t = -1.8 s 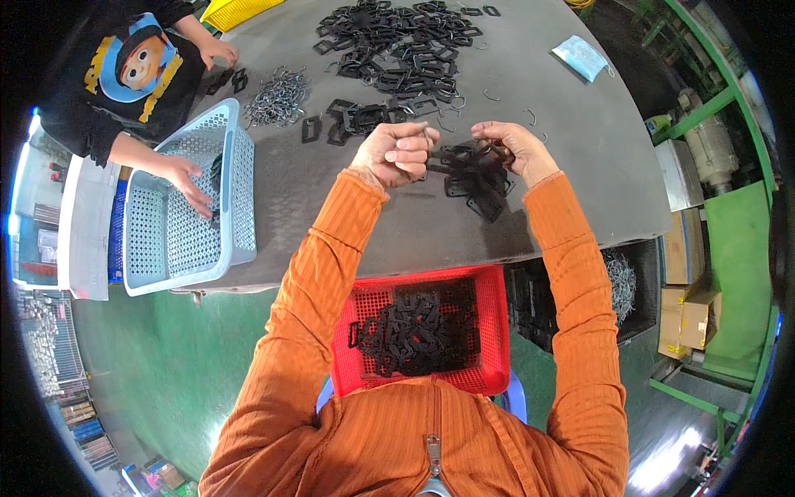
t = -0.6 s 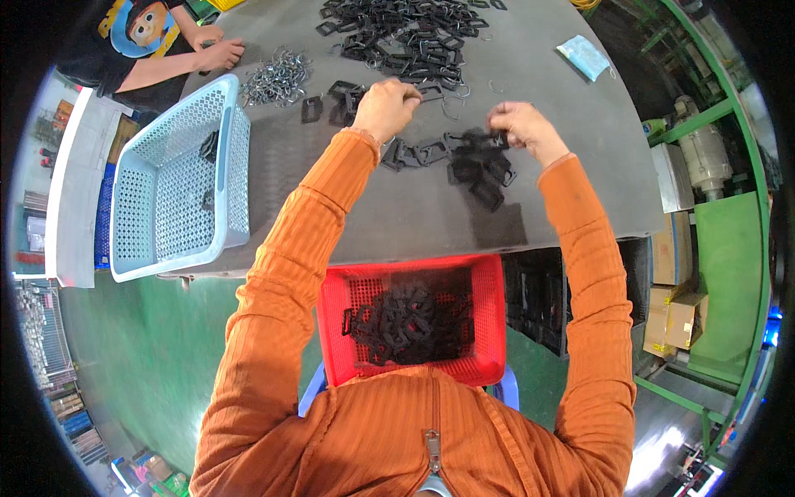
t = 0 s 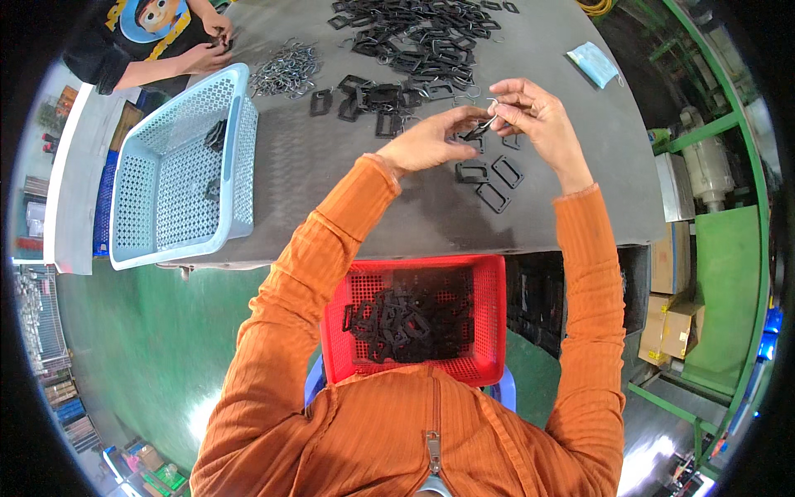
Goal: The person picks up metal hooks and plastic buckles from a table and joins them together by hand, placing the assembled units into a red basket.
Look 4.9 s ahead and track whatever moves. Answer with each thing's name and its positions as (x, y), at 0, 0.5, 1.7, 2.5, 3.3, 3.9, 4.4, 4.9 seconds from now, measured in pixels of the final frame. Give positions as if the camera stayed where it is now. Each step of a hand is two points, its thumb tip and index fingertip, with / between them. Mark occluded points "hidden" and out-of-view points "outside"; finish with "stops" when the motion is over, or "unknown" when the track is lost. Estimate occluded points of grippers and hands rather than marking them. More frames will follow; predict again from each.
bunch of black plastic buckles: (487, 176) (487, 176) (412, 317) hidden hidden hidden hidden hidden
left hand: (478, 142)/(486, 116) (462, 130)/(459, 121) (389, 306)/(420, 281) (419, 108)/(418, 102) (370, 91)/(388, 92) (418, 93)/(418, 90) (414, 105)/(414, 95) (423, 94)/(416, 102)
right hand: (498, 103)/(491, 89) (495, 109)/(491, 102) (434, 280)/(433, 264) (476, 143)/(475, 139) (478, 103)/(473, 102) (490, 153)/(489, 139) (552, 126)/(546, 120) (467, 118)/(472, 105)

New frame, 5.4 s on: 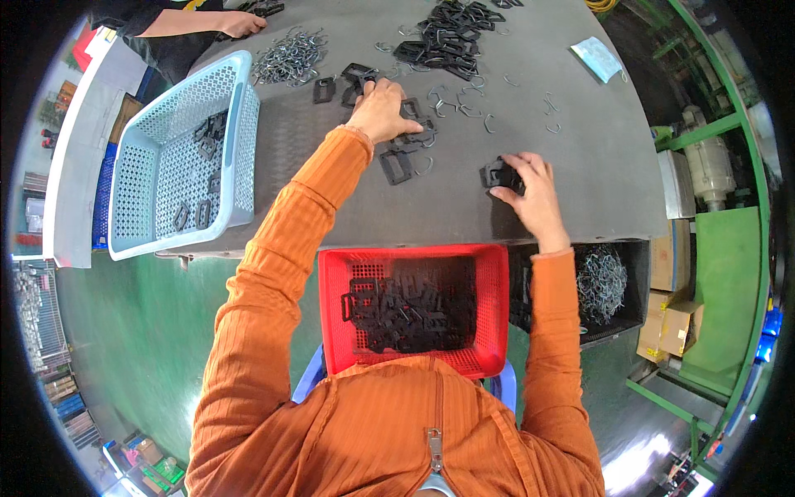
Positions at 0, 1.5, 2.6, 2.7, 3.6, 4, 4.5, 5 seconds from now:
black plastic buckle: (323, 89) hidden hidden (308, 84) hidden hidden hidden hidden
handful of black buckles: hidden hidden (400, 148) (400, 148) (386, 104) (395, 204) hidden hidden
bunch of metal hooks: hidden (429, 102) (429, 102) (429, 102) (429, 102) (429, 102) (429, 102) (424, 151)
left hand: (414, 122)/(397, 95) (373, 71)/(370, 68) (330, 90)/(319, 82) (306, 82)/(301, 78) (370, 103)/(344, 86) (374, 212)/(370, 182) (392, 71)/(377, 47) (413, 138)/(423, 120)
right hand: (496, 184)/(507, 158) (423, 182)/(424, 177) (437, 102)/(437, 93) (442, 103)/(441, 96) (400, 115)/(400, 90) (439, 208)/(424, 182) (463, 104)/(475, 81) (439, 112)/(438, 89)

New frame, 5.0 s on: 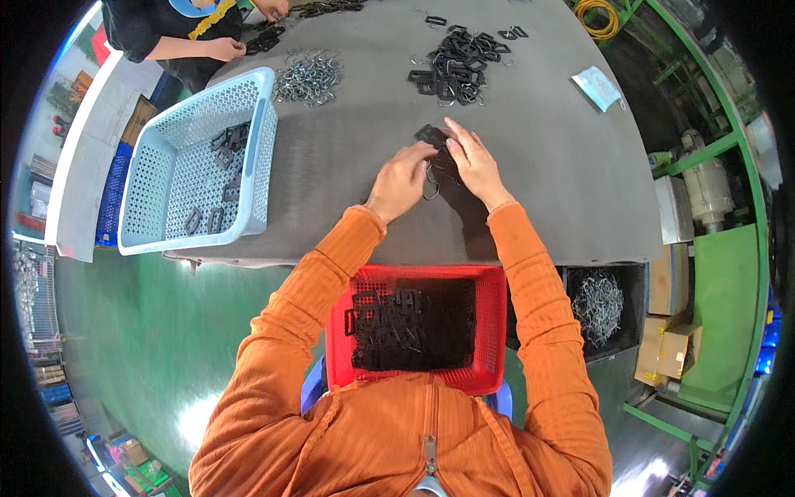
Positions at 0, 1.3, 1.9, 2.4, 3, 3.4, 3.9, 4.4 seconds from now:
pile of black buckles with hooks: (456, 66) (456, 66) (456, 66) (459, 72) (429, 138) hidden hidden hidden
bunch of metal hooks: (434, 178) hidden (598, 289) hidden hidden hidden hidden hidden
left hand: (423, 165)/(433, 149) (420, 180)/(413, 169) (423, 192)/(425, 172) (449, 83)/(424, 57) (406, 161)/(395, 134) (377, 152)/(374, 144) (389, 125)/(385, 124) (399, 121)/(399, 119)
right hand: (449, 141)/(448, 119) (439, 152)/(440, 132) (617, 270)/(625, 261) (474, 40)/(483, 32) (451, 149)/(447, 137) (460, 143)/(460, 126) (411, 161)/(419, 149) (403, 156)/(415, 148)

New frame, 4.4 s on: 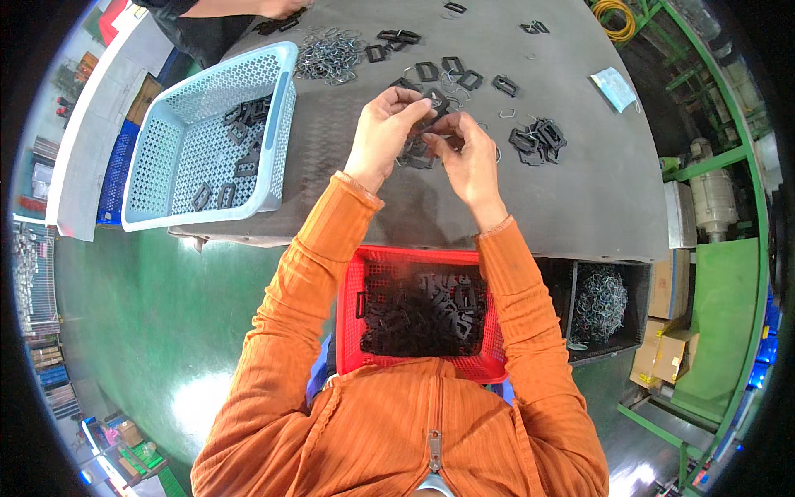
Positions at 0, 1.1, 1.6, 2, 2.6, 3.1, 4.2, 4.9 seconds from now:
left hand: (426, 101)/(425, 100) (410, 110)/(419, 112) (408, 130)/(403, 115) (371, 100)/(367, 96) (412, 146)/(417, 141) (433, 178)/(437, 173) (481, 105)/(480, 105) (417, 129)/(425, 107)
right hand: (427, 137)/(440, 130) (480, 149)/(479, 143) (460, 163)/(469, 146) (432, 152)/(445, 137) (443, 171)/(452, 148) (464, 177)/(467, 164) (513, 112)/(500, 118) (512, 110)/(511, 105)

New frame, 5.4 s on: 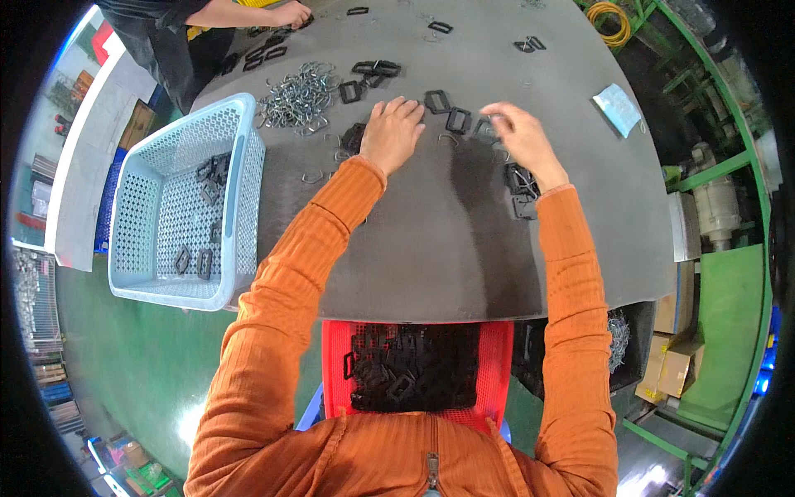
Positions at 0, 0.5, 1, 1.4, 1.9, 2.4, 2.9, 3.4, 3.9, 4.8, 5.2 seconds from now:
black plastic buckle: (353, 135) (353, 135) (353, 135) (343, 112) hidden hidden hidden hidden hidden hidden hidden
black plastic buckle: (418, 135) (425, 161) hidden hidden hidden hidden hidden hidden hidden hidden hidden
black plastic buckle: (436, 102) (450, 149) (463, 204) hidden hidden hidden hidden hidden hidden hidden hidden
black plastic buckle: (488, 129) (480, 177) hidden hidden hidden hidden hidden hidden hidden hidden hidden
tangle of black buckles and hooks: (522, 186) (522, 186) (522, 186) (522, 186) (522, 186) (510, 196) (503, 209) (506, 216) (507, 221) (518, 217) (519, 208)
left hand: (422, 127)/(420, 107) (442, 114)/(449, 97) (462, 203)/(468, 174) (349, 101)/(344, 103) (414, 322)/(417, 314) (483, 175)/(481, 169) (416, 168)/(417, 163) (428, 143)/(434, 133) (488, 128)/(476, 122) (448, 186)/(446, 175) (427, 179)/(429, 172)
right hand: (495, 118)/(485, 109) (480, 162)/(450, 130) (521, 185)/(504, 162) (440, 211)/(440, 185) (421, 388)/(418, 369) (517, 182)/(516, 176) (507, 165)/(507, 156) (515, 163)/(506, 150) (513, 194)/(516, 185) (533, 189)/(536, 175) (537, 174)/(535, 160)

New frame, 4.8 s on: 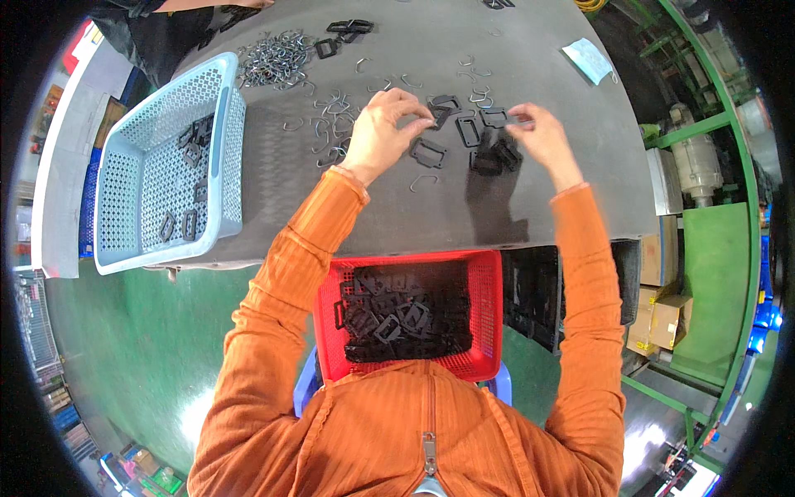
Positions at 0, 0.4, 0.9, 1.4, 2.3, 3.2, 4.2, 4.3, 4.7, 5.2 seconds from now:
tangle of black buckles and hooks: (496, 154) (497, 147) (498, 152) (483, 142) (455, 158) (468, 178) hidden hidden hidden hidden
small cluster of black buckles: (345, 32) (345, 32) (345, 32) (345, 32) (345, 32) (345, 32) (365, 32) (407, 50) (417, 101) (456, 131)
left hand: (426, 119)/(423, 110) (405, 114)/(407, 107) (418, 154)/(416, 146) (393, 114)/(392, 101) (447, 175)/(446, 154) (456, 146)/(450, 115) (370, 43)/(361, 24) (396, 60)/(400, 39) (418, 116)/(416, 90) (436, 90)/(422, 90)
right hand: (509, 127)/(511, 114) (512, 113)/(509, 100) (507, 134)/(512, 133) (485, 135)/(494, 115) (468, 164)/(474, 135) (496, 138)/(492, 115) (520, 188)/(537, 165) (522, 186)/(538, 164) (475, 134)/(476, 116) (495, 128)/(495, 122)

